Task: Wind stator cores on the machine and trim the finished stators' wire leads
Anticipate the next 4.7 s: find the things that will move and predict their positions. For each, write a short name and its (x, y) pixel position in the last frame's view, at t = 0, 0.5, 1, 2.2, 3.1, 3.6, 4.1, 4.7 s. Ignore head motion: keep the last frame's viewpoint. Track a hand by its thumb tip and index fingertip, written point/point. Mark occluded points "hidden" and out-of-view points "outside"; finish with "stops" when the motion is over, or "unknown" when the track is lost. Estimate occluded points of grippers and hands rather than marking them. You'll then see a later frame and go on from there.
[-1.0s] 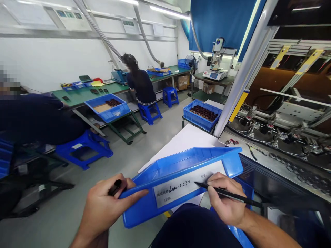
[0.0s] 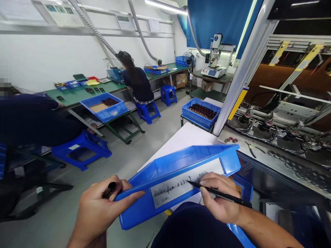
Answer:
blue plastic tray with label: (178, 178) (178, 180) (178, 180) (173, 176) (170, 178) (168, 179) (186, 170) (183, 173)
black marker pen: (220, 194) (224, 194) (231, 195) (232, 191) (234, 189) (237, 186) (244, 178) (201, 214)
black marker cap: (109, 190) (108, 192) (108, 194) (101, 180) (97, 184) (94, 184) (134, 189) (150, 192)
left hand: (139, 188)/(107, 202) (138, 191)/(105, 205) (138, 191)/(107, 207) (128, 181)/(110, 190) (125, 184)/(98, 194) (123, 185)/(91, 195) unknown
right hand: (204, 188)/(201, 190) (206, 187)/(204, 188) (211, 188)/(211, 190) (217, 184)/(218, 187) (218, 182)/(219, 188) (225, 178)/(227, 184) (235, 168)/(229, 168) (198, 208)/(201, 206)

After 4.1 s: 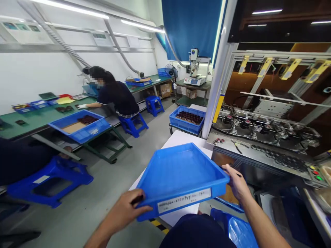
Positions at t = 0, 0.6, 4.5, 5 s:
blue plastic tray with label: (180, 176) (177, 181) (179, 165) (179, 165)
black marker pen: (233, 172) (202, 219) (208, 134) (208, 134)
black marker cap: (126, 210) (145, 210) hidden hidden
right hand: (224, 165)/(220, 166) (198, 213)/(201, 211) unknown

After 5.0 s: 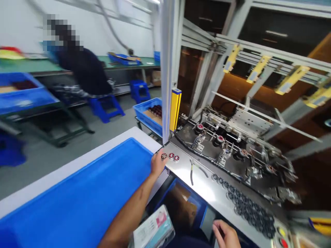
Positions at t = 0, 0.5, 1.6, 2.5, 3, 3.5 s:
blue plastic tray with label: (80, 201) (80, 201) (80, 201) (80, 201) (80, 201) (100, 206)
red wound stator: (164, 156) (129, 155) (131, 145) stops
red wound stator: (171, 156) (171, 156) (133, 159) (127, 149) stops
red wound stator: (176, 158) (176, 158) (129, 160) (121, 150) (124, 152) (124, 152)
left hand: (166, 154)/(164, 150) (131, 152)/(128, 150) (125, 165)/(122, 162) (130, 160)/(129, 156) (135, 174)/(133, 172) (141, 202)/(137, 198)
right hand: (214, 218)/(213, 224) (180, 162)/(179, 153) (131, 161)/(132, 157) (124, 154)/(126, 150) unknown

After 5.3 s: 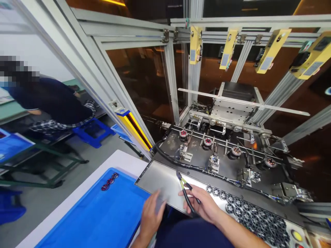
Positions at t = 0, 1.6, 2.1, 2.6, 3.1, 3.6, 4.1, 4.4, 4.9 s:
green-handled wire cutters: (186, 189) (173, 141) (192, 156) (199, 153) (201, 151) (198, 150) (235, 166) (235, 163) (235, 162)
left hand: (162, 203)/(160, 193) (181, 191)/(180, 187) (181, 189)/(180, 184) unknown
right hand: (189, 192)/(181, 191) (170, 138)/(170, 138) (190, 153)/(191, 151) (199, 150)/(199, 149) (200, 148)/(200, 149) (197, 149)/(196, 151) (233, 167)/(230, 166) (235, 162)/(232, 163) (234, 162)/(232, 162)

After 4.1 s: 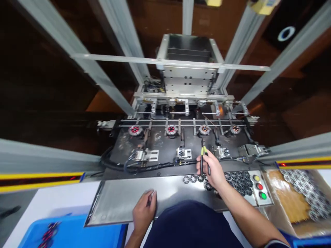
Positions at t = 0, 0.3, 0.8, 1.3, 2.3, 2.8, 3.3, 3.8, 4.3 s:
green-handled wire cutters: (204, 156) (204, 149) (204, 147) (203, 146) (240, 151) (240, 147) (243, 189) (169, 192) (173, 190)
left hand: (157, 194)/(155, 191) (157, 195)/(156, 192) (158, 194)/(156, 192) (158, 194)/(156, 192) (157, 195)/(154, 192) (156, 195)/(153, 193) (157, 194)/(154, 192) (173, 198)/(173, 196) (131, 190)/(131, 187)
right hand: (203, 156)/(201, 153) (205, 147)/(203, 147) (204, 146)/(203, 145) (202, 145)/(201, 144) (241, 151)/(236, 147) (242, 145)/(239, 145) (247, 202)/(229, 180) (172, 204)/(170, 186) (183, 187)/(181, 176)

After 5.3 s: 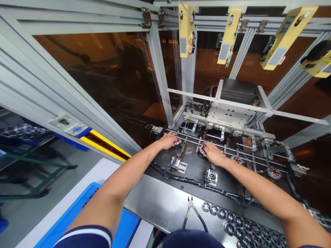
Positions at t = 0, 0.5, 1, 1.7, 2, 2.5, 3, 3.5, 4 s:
red wound stator: (176, 141) (176, 140) (176, 138) (158, 195) (157, 208) (155, 197) (161, 197) (166, 197) (166, 197)
red wound stator: (204, 149) (204, 150) (204, 149) (204, 152) (199, 191) (169, 207) stops
left hand: (177, 144)/(179, 139) (177, 143)/(179, 138) (181, 141)/(182, 137) (162, 202)/(133, 218) (160, 219)/(128, 238) (157, 205)/(146, 200) (164, 200)/(161, 191) (237, 166)/(240, 158) (233, 168)/(237, 162)
right hand: (202, 155)/(201, 149) (202, 154)/(201, 149) (202, 153)/(201, 149) (203, 158)/(203, 157) (197, 200)/(195, 200) (164, 220)/(164, 213) (248, 235)/(235, 212) (283, 180)/(279, 174) (271, 178)/(270, 172)

